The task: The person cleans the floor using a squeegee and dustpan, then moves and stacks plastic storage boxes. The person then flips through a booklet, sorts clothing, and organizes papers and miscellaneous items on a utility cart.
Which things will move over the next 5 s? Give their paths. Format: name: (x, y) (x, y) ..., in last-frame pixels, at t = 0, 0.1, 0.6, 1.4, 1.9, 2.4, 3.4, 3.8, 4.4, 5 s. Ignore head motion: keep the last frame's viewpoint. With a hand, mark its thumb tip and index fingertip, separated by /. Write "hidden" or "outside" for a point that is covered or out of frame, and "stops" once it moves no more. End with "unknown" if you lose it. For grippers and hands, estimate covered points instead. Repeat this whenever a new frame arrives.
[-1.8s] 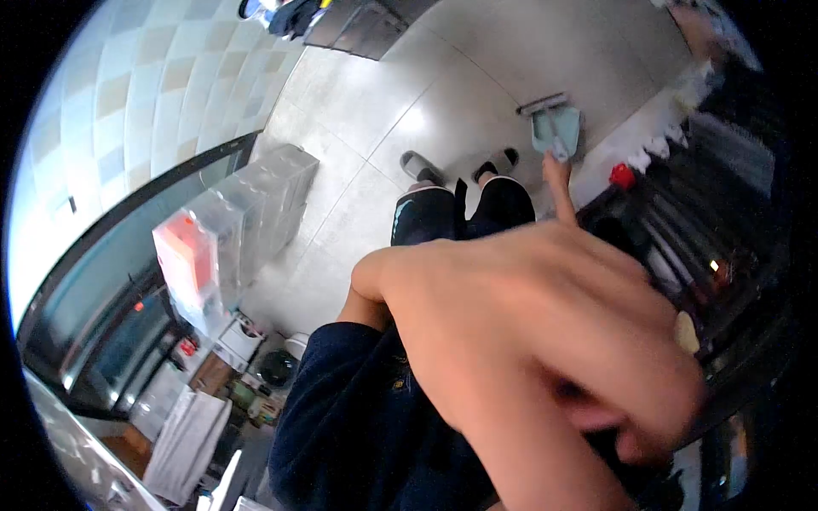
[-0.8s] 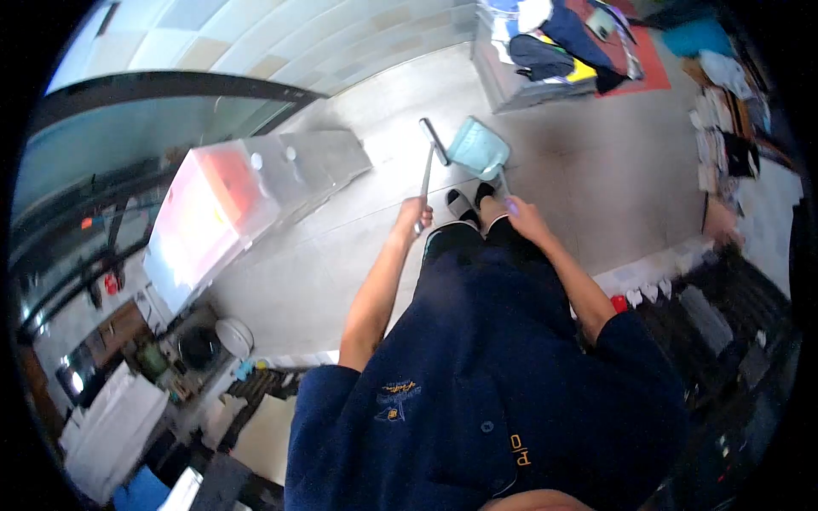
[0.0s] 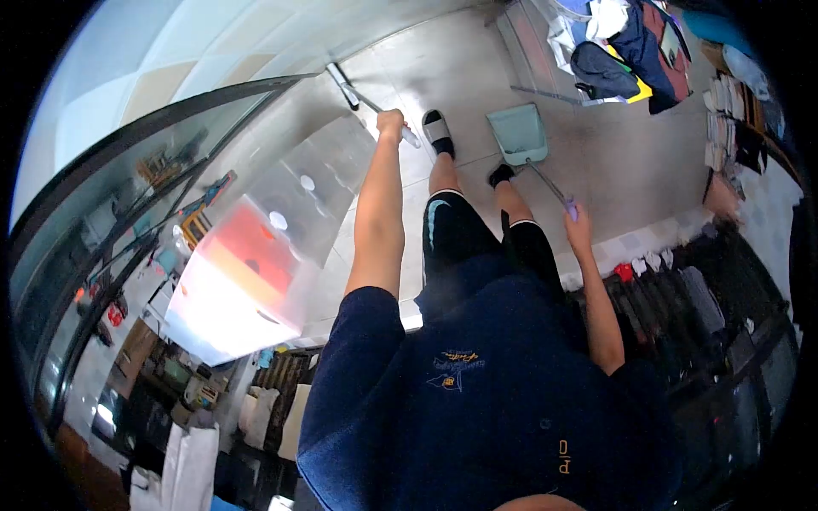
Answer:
teal long-handled dustpan: (518, 133) (519, 136) (527, 185) (539, 169) (547, 168) (551, 180) (558, 182) (554, 179) (567, 194) (562, 195)
gray-handled broom: (366, 102) (377, 103) (441, 159) (477, 155) (514, 198) (458, 125) (470, 97) (496, 118) (521, 215) (525, 209)
left hand: (400, 120)/(403, 121) (415, 131)/(411, 134) (453, 202)/(439, 194) (491, 196)/(487, 196) (498, 230)/(490, 224) (455, 161)/(445, 158) (462, 132)/(455, 127) (488, 157)/(477, 137) (488, 245)/(482, 233) (509, 238)/(506, 231)
right hand: (563, 211)/(569, 203) (561, 214)/(567, 208) (564, 237)/(566, 235) (571, 203)/(576, 196) (578, 214)/(583, 207) (564, 241)/(568, 236) stops

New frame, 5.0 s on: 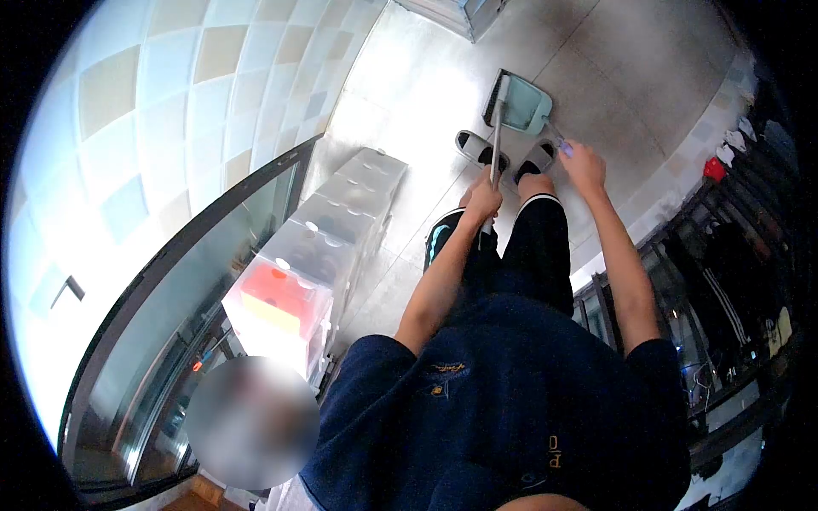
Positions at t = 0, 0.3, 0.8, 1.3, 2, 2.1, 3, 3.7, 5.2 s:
teal long-handled dustpan: (523, 105) (516, 103) (527, 106) (583, 127) (640, 133) (641, 138) (627, 143) (626, 151) hidden
gray-handled broom: (496, 147) (458, 153) (505, 153) (617, 181) (677, 215) (677, 210) (677, 205) (688, 226) hidden
left hand: (494, 188)/(492, 182) (451, 213)/(448, 205) (512, 194)/(505, 190) (626, 208)/(622, 216) (695, 257)/(690, 256) (693, 254)/(690, 250) (695, 229)/(689, 229) (703, 236)/(698, 235) (517, 373)/(519, 368)
right hand: (562, 151)/(568, 143) (564, 152)/(569, 144) (570, 158)/(574, 149) (636, 220)/(638, 208) (665, 226)/(678, 219) (669, 224)/(683, 218) (660, 206)/(671, 207) (660, 205)/(673, 207) (443, 323)/(443, 313)

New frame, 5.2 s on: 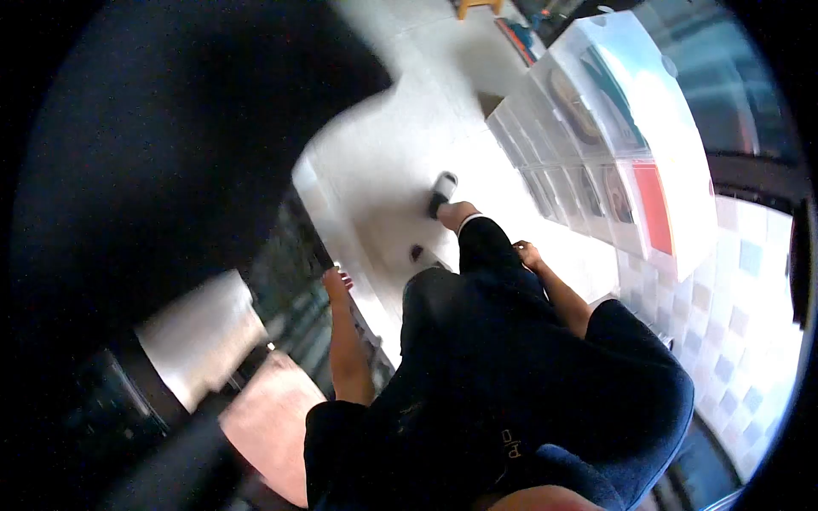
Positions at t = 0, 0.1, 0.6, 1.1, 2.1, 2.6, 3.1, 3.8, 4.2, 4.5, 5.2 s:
teal and orange squeegee mop: (521, 37) (521, 37) (521, 37) outside outside (562, 13) (505, 49) (553, 215) (575, 349) (579, 340) (570, 312)
left hand: (339, 267)/(343, 267) (321, 222)/(322, 223) (434, 36)/(433, 40) outside outside (532, 33)/(518, 26) (476, 67)/(475, 64) (515, 205)/(510, 200) (538, 321)/(533, 317) (549, 329)/(545, 330) (562, 334)/(557, 336)
right hand: (513, 246)/(514, 245) (506, 220)/(506, 220) (532, 92)/(528, 96) (456, 94)/(447, 101) outside outside outside/(496, 15) (615, 292)/(605, 325) (549, 508)/(539, 469) (540, 441)/(560, 424) (511, 418)/(511, 421)

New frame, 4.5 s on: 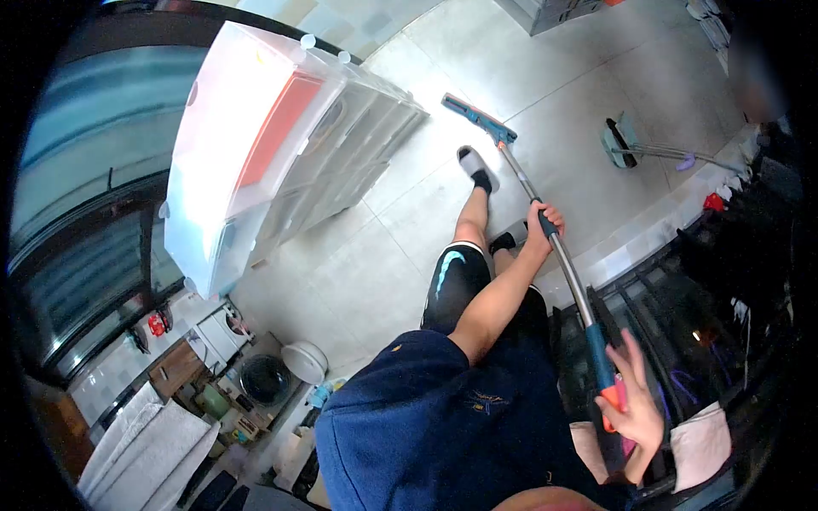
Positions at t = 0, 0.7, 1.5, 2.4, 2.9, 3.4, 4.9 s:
teal and orange squeegee mop: (537, 204) (521, 121) (457, 75) (514, 80) (542, 102) (516, 75) (446, 59)
left hand: (544, 202)/(542, 214) (558, 156)/(560, 166) (485, 105)/(484, 110) (527, 105)/(525, 108) (530, 129)/(530, 135) (512, 105)/(516, 110) (480, 104)/(474, 110)
right hand: (606, 400)/(614, 349) (626, 328)/(639, 317) (541, 214)/(552, 222) (583, 214)/(590, 225) (589, 241)/(588, 257) (577, 202)/(580, 223) (538, 196)/(546, 211)

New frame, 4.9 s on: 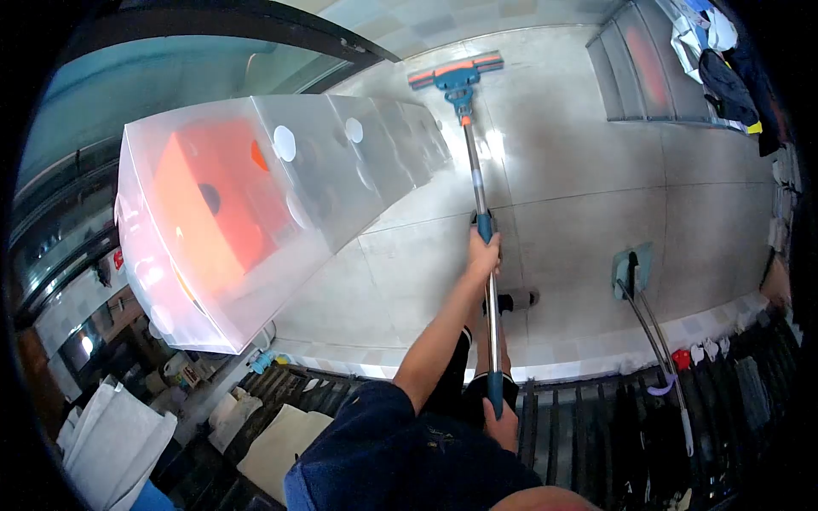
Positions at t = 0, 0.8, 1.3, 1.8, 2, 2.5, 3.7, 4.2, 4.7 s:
teal and orange squeegee mop: (481, 204) (483, 192) (560, 187) (538, 205) (548, 232) (557, 336) (592, 396) (447, 483) (276, 483)
left hand: (498, 234)/(488, 234) (500, 207)/(489, 206) (571, 198)/(560, 189) (533, 205)/(523, 197) (542, 233)/(531, 228) (555, 371)/(549, 361) (601, 360)/(600, 361) (491, 369)/(495, 369) (352, 397)/(337, 387)
right hand: (488, 400)/(490, 406) (515, 367)/(514, 381) (561, 363)/(551, 377) (480, 388)/(485, 393) (514, 397)/(523, 398) (518, 475)/(520, 476) (587, 500)/(594, 499) (551, 492)/(559, 487) (327, 469)/(331, 457)

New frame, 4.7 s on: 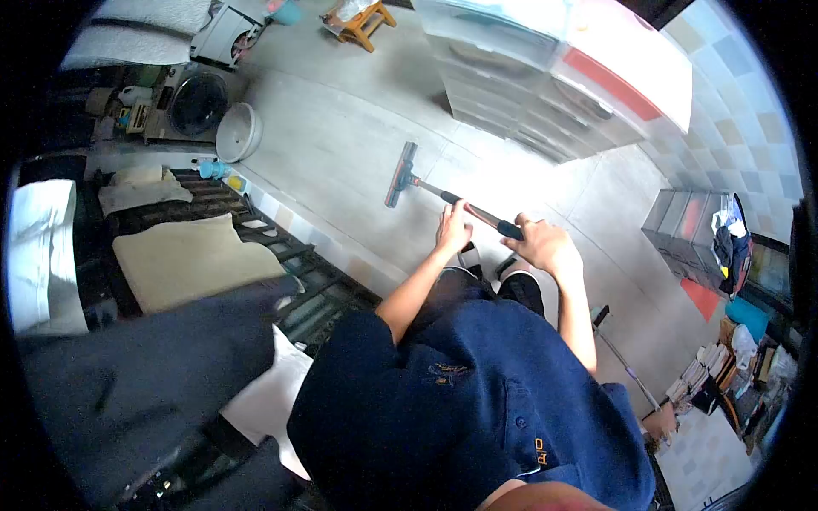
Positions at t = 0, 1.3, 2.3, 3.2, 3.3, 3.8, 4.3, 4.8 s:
teal and orange squeegee mop: (458, 203) outside outside outside stops
stack of translucent plastic storage boxes: (556, 70) (556, 70) (556, 70) (556, 70) (556, 70) (534, 34) (563, 49) (593, 59)
left hand: (467, 219)/(464, 200) outside outside (431, 25)/(430, 31) (439, 24)/(441, 32) outside outside outside
right hand: (508, 244)/(524, 231) (413, 32)/(417, 38) (494, 64)/(498, 69) (463, 105)/(464, 108) (474, 137)/(472, 138) (666, 105)/(675, 137) (659, 95)/(670, 122) (684, 124)/(687, 145)

